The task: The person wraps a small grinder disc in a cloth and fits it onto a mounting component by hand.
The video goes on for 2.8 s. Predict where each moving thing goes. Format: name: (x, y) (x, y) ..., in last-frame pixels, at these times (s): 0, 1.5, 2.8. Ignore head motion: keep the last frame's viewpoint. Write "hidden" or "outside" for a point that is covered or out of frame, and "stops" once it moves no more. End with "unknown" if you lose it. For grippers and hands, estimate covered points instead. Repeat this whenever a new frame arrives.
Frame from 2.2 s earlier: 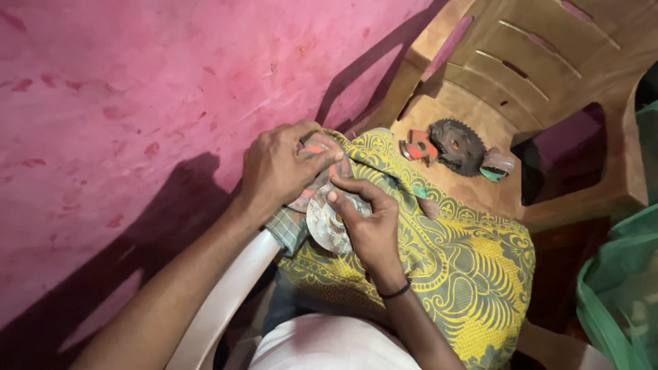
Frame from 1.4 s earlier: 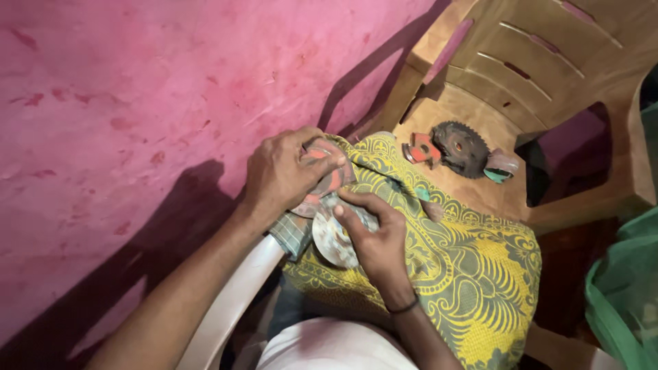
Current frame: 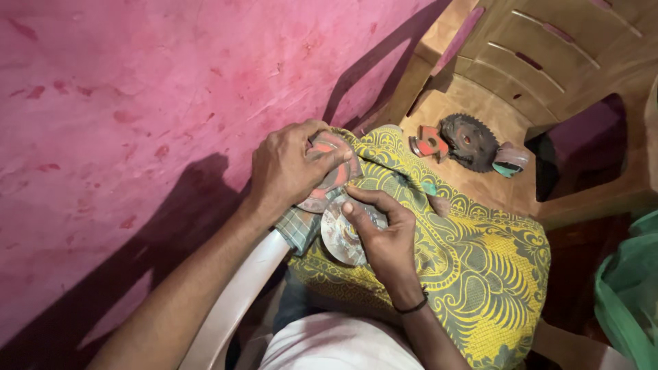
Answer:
worn silver metal disc: (354, 229) (345, 216) (346, 224)

